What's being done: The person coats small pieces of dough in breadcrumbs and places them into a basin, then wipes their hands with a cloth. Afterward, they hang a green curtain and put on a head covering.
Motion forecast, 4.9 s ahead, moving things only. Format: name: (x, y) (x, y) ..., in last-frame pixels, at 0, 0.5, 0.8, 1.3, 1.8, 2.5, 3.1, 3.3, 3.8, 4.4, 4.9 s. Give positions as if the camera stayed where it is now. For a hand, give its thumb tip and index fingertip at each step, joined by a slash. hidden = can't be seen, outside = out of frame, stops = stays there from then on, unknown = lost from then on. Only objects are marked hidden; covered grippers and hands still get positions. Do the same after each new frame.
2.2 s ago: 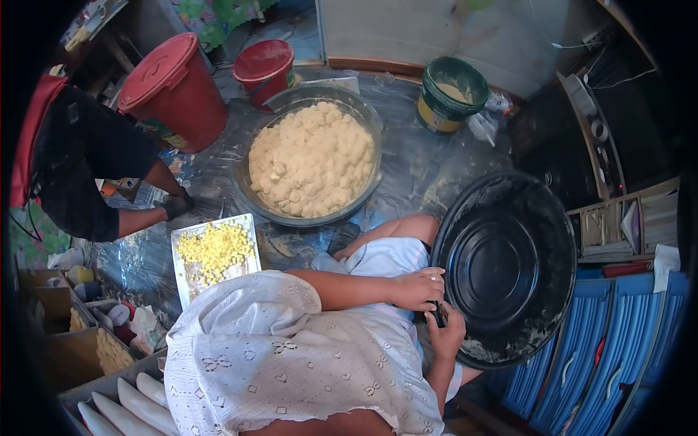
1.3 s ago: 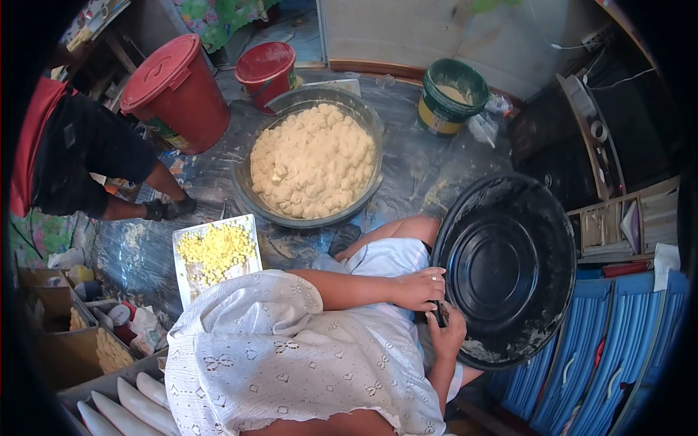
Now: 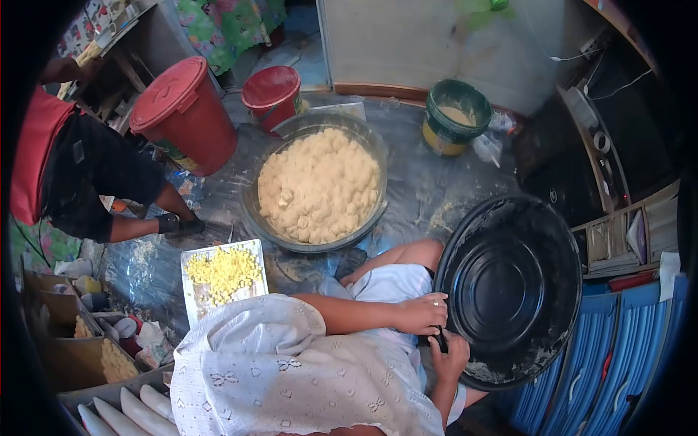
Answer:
right hand: (431, 339)/(445, 334) (432, 339)/(446, 335) (433, 340)/(446, 336) (434, 340)/(446, 336) (434, 340)/(446, 336) (436, 339)/(447, 335) (438, 340)/(449, 336) (437, 340)/(448, 337) (440, 354)/(451, 339) (466, 386)/(482, 370) (459, 363)/(468, 349)

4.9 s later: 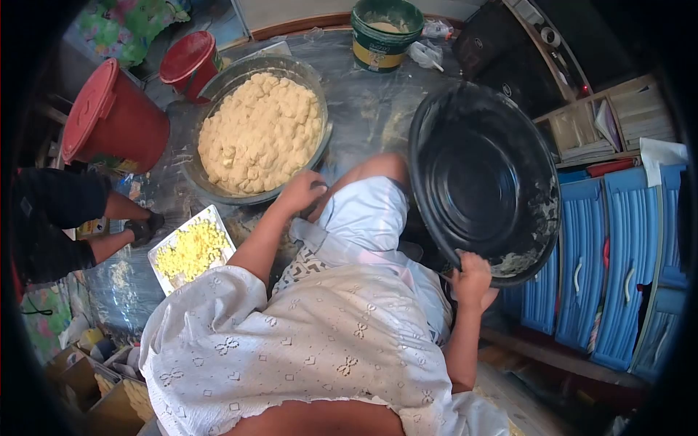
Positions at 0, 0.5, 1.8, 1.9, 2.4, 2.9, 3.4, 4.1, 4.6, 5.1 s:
black plastic basin: (482, 183) (446, 126) (392, 117) stops
pale blue cloth with pink stripes: (369, 231) (369, 231) (369, 231) (369, 231) (369, 231) (386, 231) (471, 240) (354, 204) (365, 210) (362, 231)
yellow lidded bucket: hidden (459, 199) (483, 221) (497, 222) stops
left hand: (323, 191)/(321, 181) (306, 201)/(291, 174) (308, 206)/(295, 173) (308, 205)/(295, 172) (309, 205)/(296, 172) (307, 206)/(295, 173) (359, 216)/(364, 189) (153, 207)/(153, 209) (283, 275)/(287, 254) (253, 297)/(245, 270)
right hand: (455, 270)/(460, 252) (466, 128)/(469, 120) (446, 233)/(459, 221) (432, 256)/(444, 241) (411, 248)/(422, 219) (528, 236)/(518, 223) (558, 347)/(560, 340) (443, 243)/(454, 219) (450, 295)/(445, 278) (454, 198)/(459, 199)

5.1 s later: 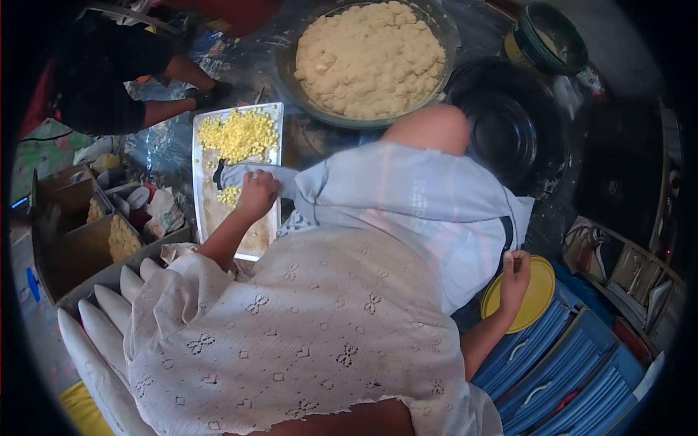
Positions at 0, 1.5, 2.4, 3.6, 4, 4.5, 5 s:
pale blue cloth with pink stripes: (409, 213) (411, 210) (409, 208) (414, 210) (418, 205) (431, 212) (437, 214)
left hand: (272, 209)/(280, 180) (229, 179)/(228, 170) (207, 174)/(213, 160) (193, 162)/(198, 156) (189, 141)/(192, 122) (348, 220)/(377, 196) (374, 217)/(401, 187)
right hand: (508, 253)/(511, 257) (510, 250)/(511, 253) (509, 252)/(508, 255) (508, 252)/(508, 254) (506, 255)/(509, 255) (496, 257)/(509, 251) (500, 267)/(513, 262)

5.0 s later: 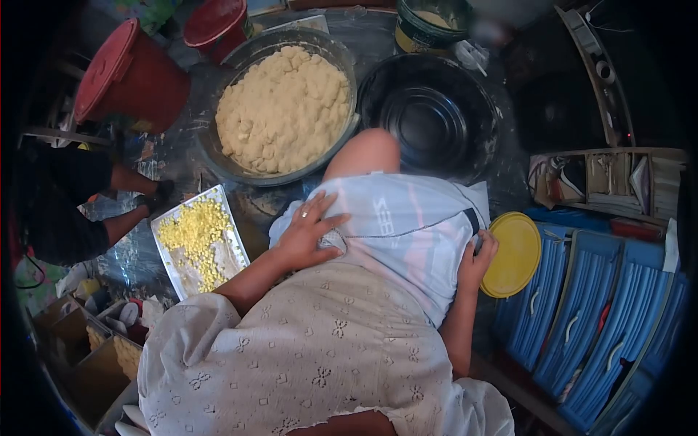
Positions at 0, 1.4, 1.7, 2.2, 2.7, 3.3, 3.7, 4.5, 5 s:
pale blue cloth with pink stripes: (395, 223) (400, 222) (424, 232) (413, 240) (408, 240) (396, 232) (385, 210) (347, 243) (223, 180)
left hand: (335, 253)/(346, 217) (341, 238)/(346, 201) (341, 235)/(348, 202) (331, 228)/(353, 206) (332, 230)/(356, 208) (337, 230)/(341, 191) (343, 221)/(343, 190) (268, 254)/(238, 230) (145, 281)/(157, 269)
right hand: (472, 242)/(481, 231) (453, 233)/(465, 222) (472, 253)/(486, 243) (417, 366)/(425, 363) (395, 377)/(402, 376) (482, 281)/(489, 274) (427, 235)/(450, 208) (430, 250)/(451, 222) (341, 151)/(365, 146)

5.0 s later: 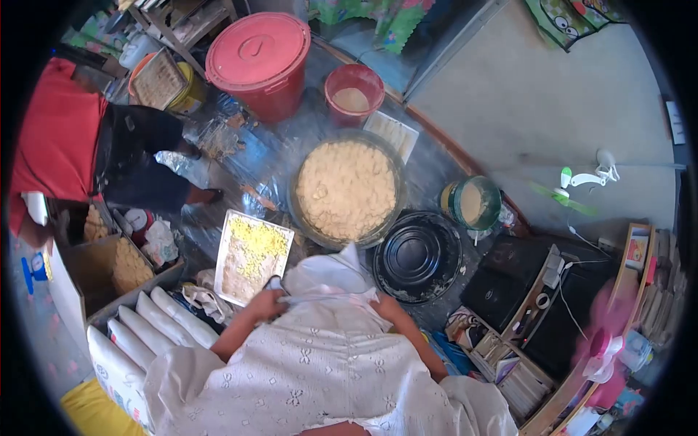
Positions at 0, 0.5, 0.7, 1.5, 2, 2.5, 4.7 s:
pale blue cloth with pink stripes: (327, 283) (306, 241) (300, 222) (239, 90) (216, 36) (190, 39) (268, 44)
left hand: (287, 308)/(283, 298) (271, 316)/(267, 304) (258, 311)/(257, 295) (178, 86)/(180, 88) (173, 49)/(176, 54) (174, 41)/(176, 46) (289, 56)/(283, 58)
right hand: (368, 300)/(375, 295) (390, 292)/(393, 292) (391, 287)/(388, 288) (301, 126)/(303, 123) (344, 84)/(349, 79) (342, 60)/(346, 56) outside

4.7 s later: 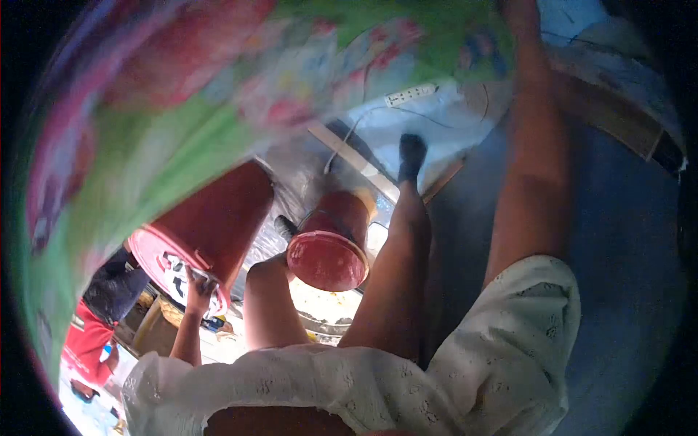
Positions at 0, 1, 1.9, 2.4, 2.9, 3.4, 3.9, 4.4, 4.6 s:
pale blue cloth with pink stripes: (183, 278) (192, 277) (181, 337) (170, 343) (173, 336) (170, 345) (169, 352) (178, 349) (180, 349)
green butterfly curtain: (218, 93) (218, 93) (218, 93) hidden hidden hidden hidden outside outside
left hand: (214, 287)/(209, 275) (209, 285)/(198, 273) (182, 342)/(179, 330) (166, 347)/(165, 339) (172, 335)/(172, 323) (176, 353)/(177, 341) (162, 352)/(159, 341) (175, 354)/(176, 345) (183, 351)/(185, 343)
right hand: outside (438, 150)/(440, 145) (338, 378)/(353, 368) unknown

